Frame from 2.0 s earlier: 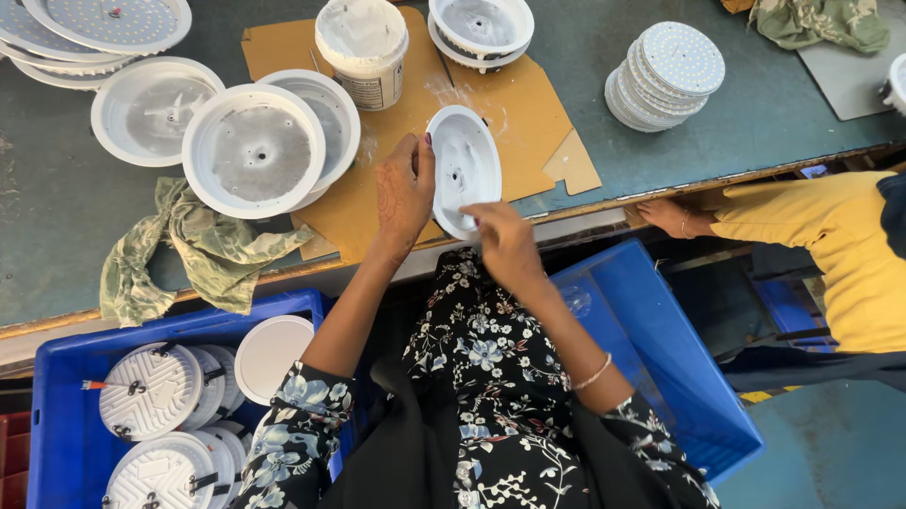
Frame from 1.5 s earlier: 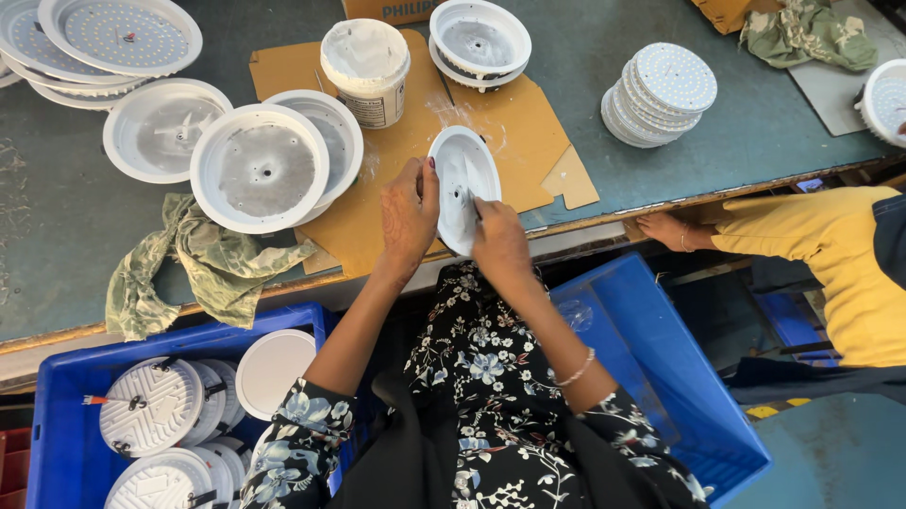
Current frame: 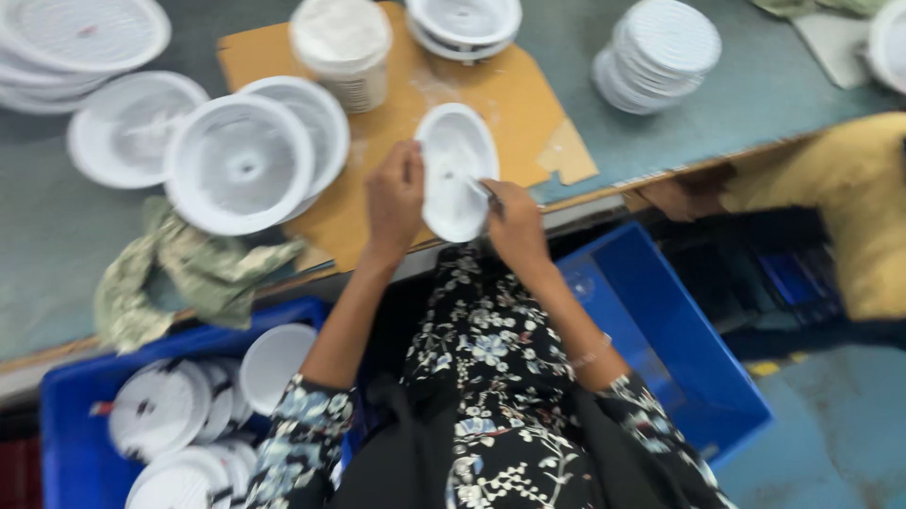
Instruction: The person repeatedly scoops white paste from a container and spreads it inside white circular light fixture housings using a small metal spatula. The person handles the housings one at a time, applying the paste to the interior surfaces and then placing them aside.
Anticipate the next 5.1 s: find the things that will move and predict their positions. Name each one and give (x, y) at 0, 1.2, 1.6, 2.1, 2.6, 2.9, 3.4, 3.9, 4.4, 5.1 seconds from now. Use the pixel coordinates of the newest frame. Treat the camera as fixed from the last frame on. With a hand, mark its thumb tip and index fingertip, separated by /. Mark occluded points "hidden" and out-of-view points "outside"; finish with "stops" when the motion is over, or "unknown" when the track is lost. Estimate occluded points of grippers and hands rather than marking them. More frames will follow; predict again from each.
white round light housing: (457, 171) (459, 143) stops
small flat metal spatula: (481, 191) (521, 129) (526, 143) (496, 132) (471, 33) (321, 11) (303, 16) (302, 25) (317, 11) (372, 162)
round LED board with metal back: (671, 37) (671, 37) (671, 37) (697, 8) (378, 148) (360, 152) (358, 148) (354, 147) (350, 144) (389, 159)
left hand: (416, 147)/(416, 160) (426, 121)/(416, 125) (675, 54)/outside (742, 36)/outside (304, 149)/(399, 98) (264, 157)/(359, 105) (256, 162)/(342, 113) (255, 162)/(336, 112) (253, 162)/(335, 115) (322, 174)/(387, 132)
right hand: (488, 208)/(478, 185) (524, 140)/(520, 120) (519, 144)/(513, 134) (516, 158)/(513, 149) (476, 39)/(479, 20) (323, 15)/outside (310, 33)/(292, 7) (301, 40)/outside (319, 6)/outside (406, 191)/(371, 153)

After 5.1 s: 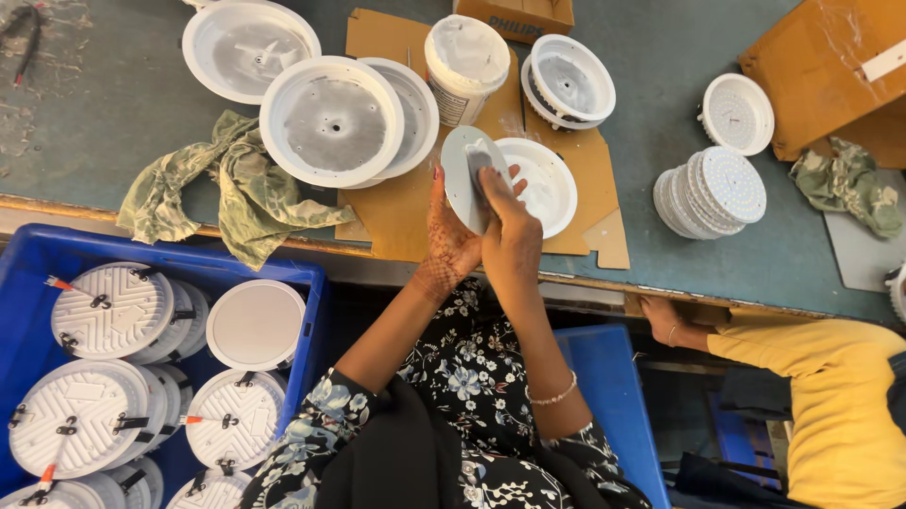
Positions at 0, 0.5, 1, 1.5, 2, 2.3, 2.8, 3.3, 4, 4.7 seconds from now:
small flat metal spatula: (481, 177) (570, 197) (572, 231) (573, 212) (553, 236) (559, 258) (544, 286) (560, 227) (563, 236) (562, 222)
round LED board with metal back: (474, 178) (512, 210) (532, 229) (534, 225) (530, 222) (529, 227) (519, 225) (508, 216) (508, 207) (516, 227)
left hand: (432, 167)/(496, 157) (482, 201)/(521, 189) (526, 221)/(539, 200) (533, 225)/(543, 194) (516, 199)/(542, 202) (503, 185)/(547, 195) (485, 180)/(539, 183) (480, 195)/(522, 194) (484, 204)/(507, 179) (494, 230)/(515, 191)
right hand: (496, 214)/(486, 169) (573, 211)/(571, 207) (558, 235)/(558, 219) (563, 215)/(563, 222) (548, 243)/(550, 221) (556, 258)/(549, 240) (544, 277)/(529, 265) (555, 234)/(555, 216) (551, 240)/(552, 230) (550, 225)/(557, 222)

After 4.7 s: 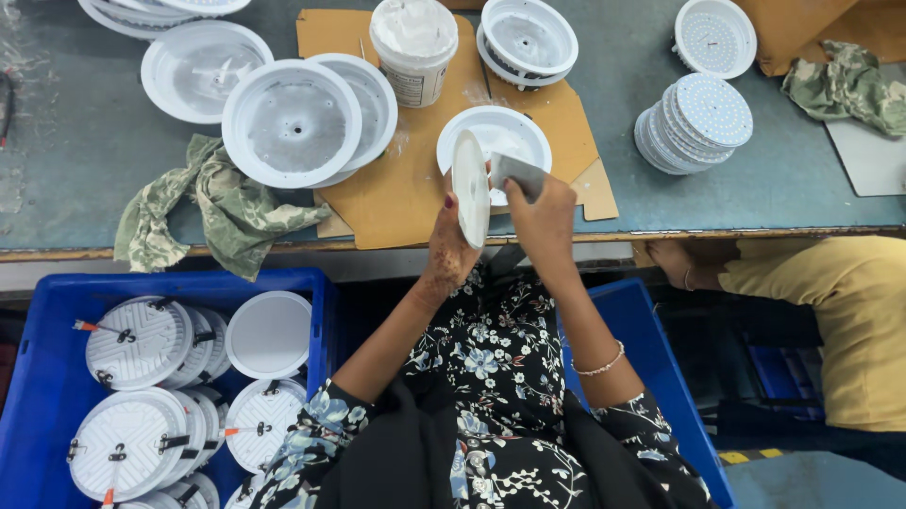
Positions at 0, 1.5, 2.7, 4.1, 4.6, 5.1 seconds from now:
white round light housing: (528, 35) (528, 35) (528, 35) (471, 181) stops
small flat metal spatula: (517, 175) (615, 150) (617, 145) (388, 5) stops
round LED board with metal back: (470, 188) (509, 151) hidden hidden hidden hidden
left hand: (444, 193)/(467, 154) (498, 153)/(462, 112) outside (413, 168)/(411, 143) (404, 160)/(401, 143) (411, 149)/(402, 169)
right hand: (504, 180)/(513, 177) (614, 155)/(616, 149) (615, 145)/(612, 144) (392, 10)/(383, 6) (389, 12)/outside (390, 7)/outside

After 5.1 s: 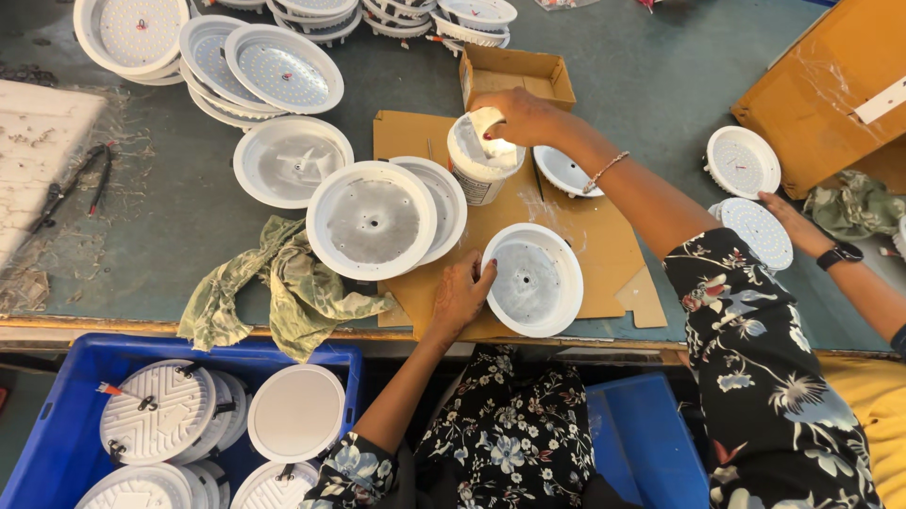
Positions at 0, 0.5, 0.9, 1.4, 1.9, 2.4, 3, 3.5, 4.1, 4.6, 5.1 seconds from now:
white round light housing: (531, 280) (527, 276) (525, 270) (525, 268) (540, 270) (550, 264) (556, 267) (556, 271) (556, 272) stops
small flat metal spatula: (490, 130) (518, 136) (548, 236) (536, 286) (560, 248) (542, 320) (560, 311) (575, 280) (571, 290) (583, 270) (587, 315)
left hand: (494, 262)/(481, 277) (492, 250)/(479, 273) (487, 244)/(479, 265) (488, 243)/(480, 268) (525, 248)/(514, 259) (537, 233)/(523, 246) (554, 236)/(540, 252) (552, 247)/(538, 259) (554, 244)/(539, 261) (560, 253)/(546, 266) (562, 259)/(549, 275)
right hand: (488, 137)/(474, 115) (526, 133)/(529, 120) (561, 245)/(554, 226) (551, 305)/(539, 288) (558, 250)/(560, 249) (554, 325)/(532, 305) (560, 316)/(558, 295) (572, 277)/(565, 256) (576, 297)/(568, 280) (591, 281)/(586, 261) (584, 322)/(585, 296)

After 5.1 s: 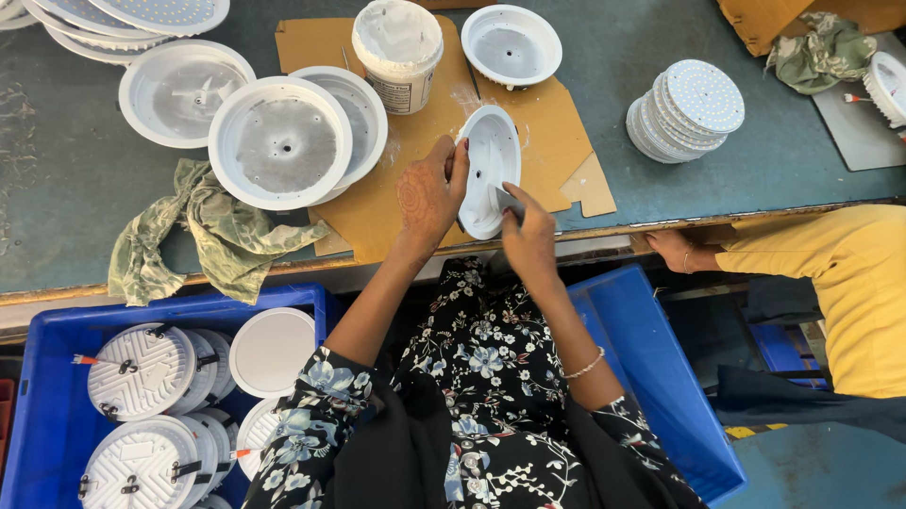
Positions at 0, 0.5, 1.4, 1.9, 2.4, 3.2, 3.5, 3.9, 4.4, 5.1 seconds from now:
small flat metal spatula: (508, 204) (520, 158) (549, 160) (526, 153) (537, 155) (571, 123) (414, 11) (394, 19) (380, 22) outside
round LED board with metal back: (704, 96) (704, 96) (704, 96) (708, 97) (712, 97) (486, 86) (374, 170) (380, 167) (372, 177) (387, 134)
left hand: (464, 145)/(456, 166) (466, 155)/(457, 175) (460, 127)/(450, 125) (602, 154)/(587, 117) (747, 134)/(738, 63) (489, 63)/(526, 43) (310, 154)/(376, 117) (305, 145)/(374, 117) (285, 161)/(362, 126) (305, 127)/(372, 95)
right hand: (506, 212)/(503, 184) (516, 158)/(521, 155) (541, 165)/(544, 150) (521, 175)/(522, 161) (546, 176)/(547, 161) (563, 124)/(562, 112) (416, 16)/outside (401, 37)/(389, 11) (391, 46)/(387, 17) (388, 5)/outside

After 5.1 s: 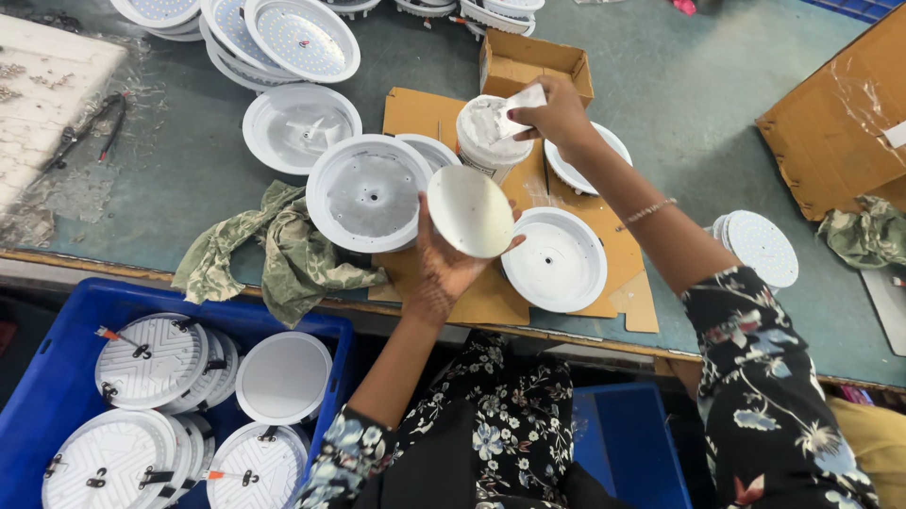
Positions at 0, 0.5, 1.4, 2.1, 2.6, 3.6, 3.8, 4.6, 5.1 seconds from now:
small flat metal spatula: (522, 110) (508, 216) (581, 298) (578, 321) (602, 297) (596, 315) (605, 301) (672, 279) (669, 280)
round LED board with metal back: (470, 211) (509, 222) (548, 286) (560, 294) (572, 302) (578, 289) (573, 288) (595, 259) (582, 264)
left hand: (417, 196)/(479, 182) (460, 210)/(512, 195) (521, 258)/(548, 255) (526, 261)/(562, 263) (525, 254)/(580, 261) (573, 300)/(555, 226) (564, 295)/(551, 227) (600, 292)/(597, 231) (535, 254)/(520, 227)
right hand: (512, 113)/(519, 100) (519, 239)/(512, 206) (573, 302)/(575, 282) (572, 318)/(567, 297) (606, 301)/(598, 280) (583, 322)/(585, 314) (594, 305)/(604, 306) (666, 277)/(674, 277) (666, 279)/(672, 279)

